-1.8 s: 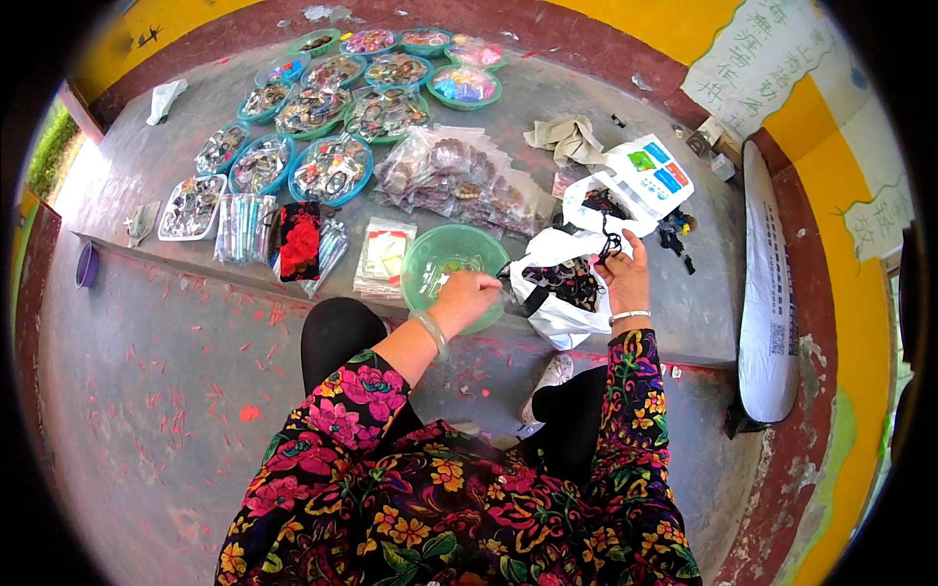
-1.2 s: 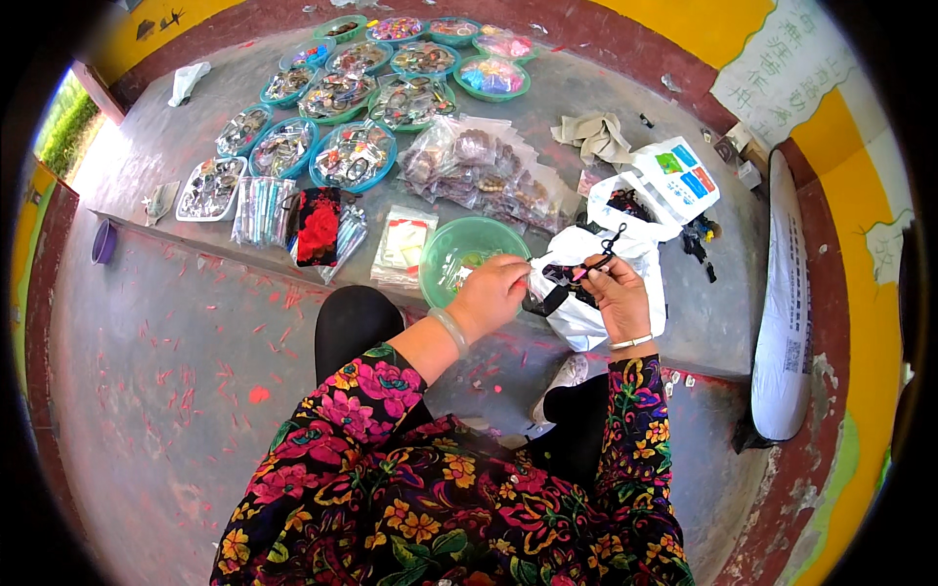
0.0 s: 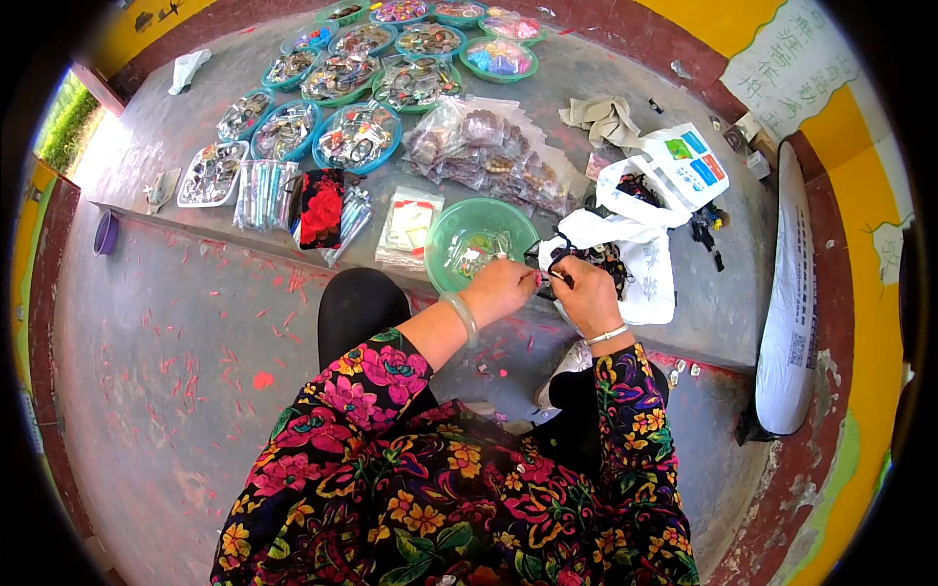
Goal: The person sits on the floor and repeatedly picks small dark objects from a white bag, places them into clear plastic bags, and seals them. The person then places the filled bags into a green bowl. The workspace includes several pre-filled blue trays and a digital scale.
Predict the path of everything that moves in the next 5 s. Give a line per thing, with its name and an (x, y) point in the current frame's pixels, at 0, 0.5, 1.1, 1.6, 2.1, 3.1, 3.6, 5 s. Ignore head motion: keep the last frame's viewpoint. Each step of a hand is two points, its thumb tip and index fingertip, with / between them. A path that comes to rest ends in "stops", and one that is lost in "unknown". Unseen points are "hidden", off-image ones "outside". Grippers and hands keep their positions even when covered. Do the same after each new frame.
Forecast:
left hand: (536, 279)/(531, 283) (534, 278)/(533, 281) (537, 284)/(541, 289) (537, 284)/(549, 287) (539, 284)/(549, 287) (538, 272)/(550, 274) (541, 283)/(555, 277) (544, 294)/(542, 294)
right hand: (556, 276)/(560, 269) (550, 283)/(549, 279) (553, 288)/(553, 278) (559, 285)/(557, 277) (552, 292)/(547, 285) (562, 289)/(547, 282) (561, 294)/(545, 287) (553, 290)/(549, 281)

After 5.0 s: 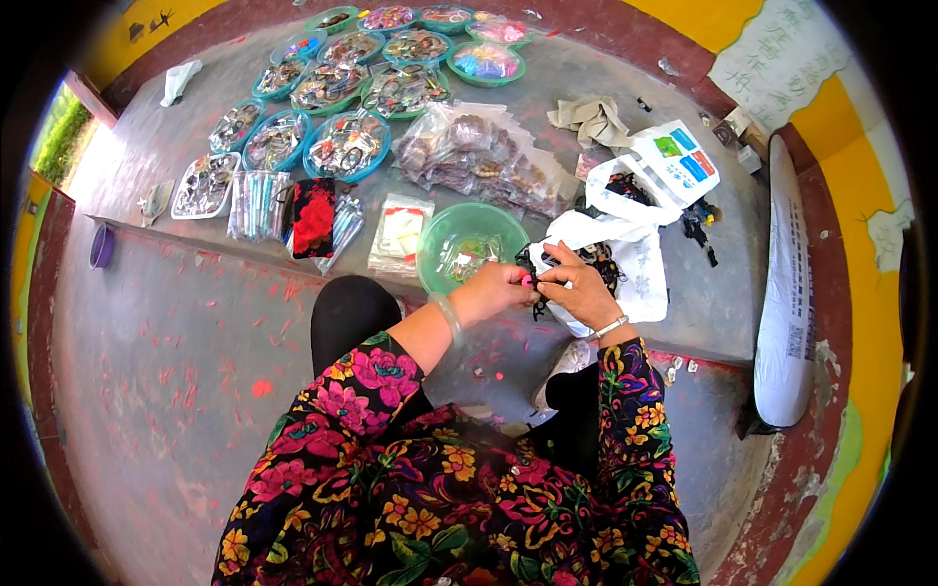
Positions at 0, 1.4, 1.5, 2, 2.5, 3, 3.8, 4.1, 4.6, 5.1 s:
left hand: (535, 296)/(533, 296) (529, 274)/(534, 282) (527, 274)/(531, 281) (531, 276)/(534, 283) (521, 279)/(524, 282) (519, 279)/(531, 263) (529, 288)/(535, 277) (512, 283)/(522, 277) (508, 285)/(516, 280) (506, 277)/(512, 273)
right hand: (544, 291)/(540, 282) (680, 194)/(676, 196) (671, 197)/(663, 197) (544, 284)/(542, 280) (539, 283)/(541, 282) (547, 280)/(548, 277) (545, 282)/(552, 283) (532, 284)/(538, 284) (531, 288)/(531, 286) (579, 252)/(577, 252)

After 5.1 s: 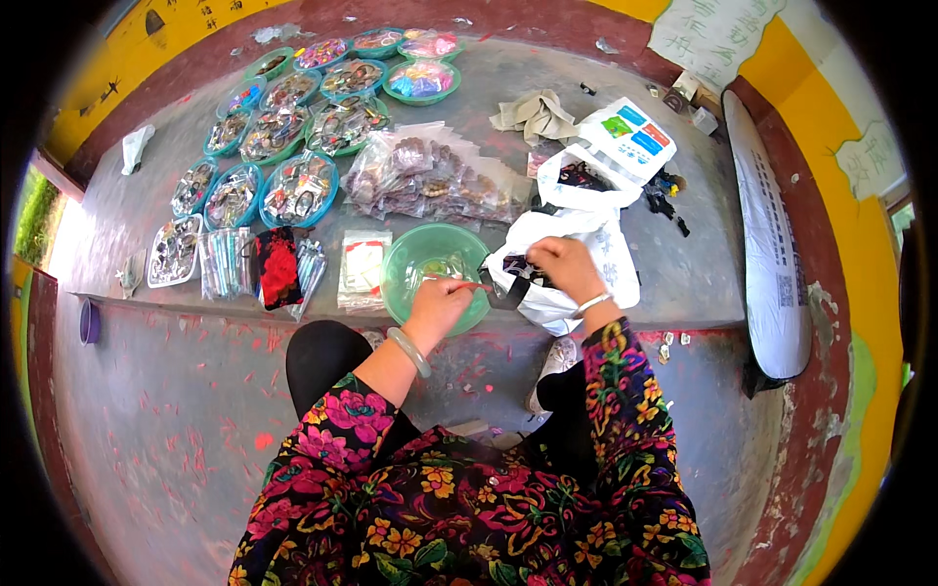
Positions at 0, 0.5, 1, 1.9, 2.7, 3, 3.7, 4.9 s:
beige hair tie with pink bead: hidden hidden hidden (564, 254) (490, 292) (491, 291) (502, 308) (479, 271)
left hand: (466, 294)/(472, 289) (471, 294)/(479, 291) (468, 296)/(476, 294) (472, 292)/(481, 290) (478, 292)/(479, 288) (477, 289)/(481, 288) (495, 313)/(501, 308) (477, 283)/(488, 281)
right hand: (534, 255)/(532, 255) (541, 270)/(541, 257) (548, 263)/(558, 263) (577, 244)/(581, 249) (484, 292)/(492, 288) (490, 289)/(493, 287) (499, 299)/(495, 294) (531, 255)/(523, 224)

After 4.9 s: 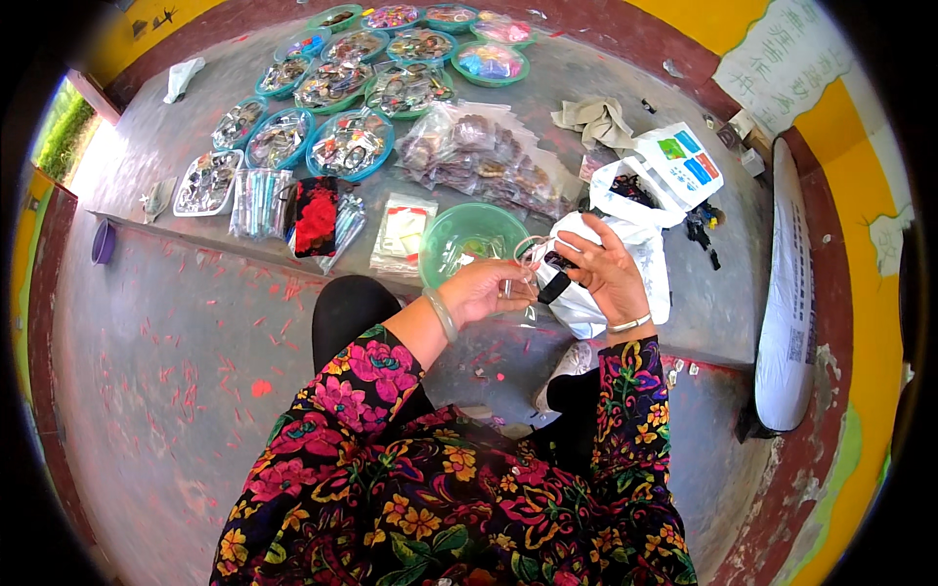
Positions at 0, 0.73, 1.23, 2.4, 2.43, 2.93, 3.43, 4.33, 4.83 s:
beige hair tie with pink bead: (529, 258) (521, 255) (538, 266) (540, 277) stops
left hand: (526, 270)/(535, 270) (523, 260)/(533, 262) (540, 283)/(546, 282) (540, 294)/(547, 285) (539, 295)/(547, 285) (536, 292)/(543, 280) (537, 291)/(538, 285) (534, 297)/(538, 289) (534, 301)/(540, 293)
right hand: (587, 253)/(583, 222) (558, 286)/(545, 282) (551, 283)/(540, 279) (549, 293)/(536, 285) (549, 295)/(534, 287) (535, 300)/(530, 291) (538, 285)/(541, 282) (548, 308)/(528, 298) (541, 311)/(526, 307)

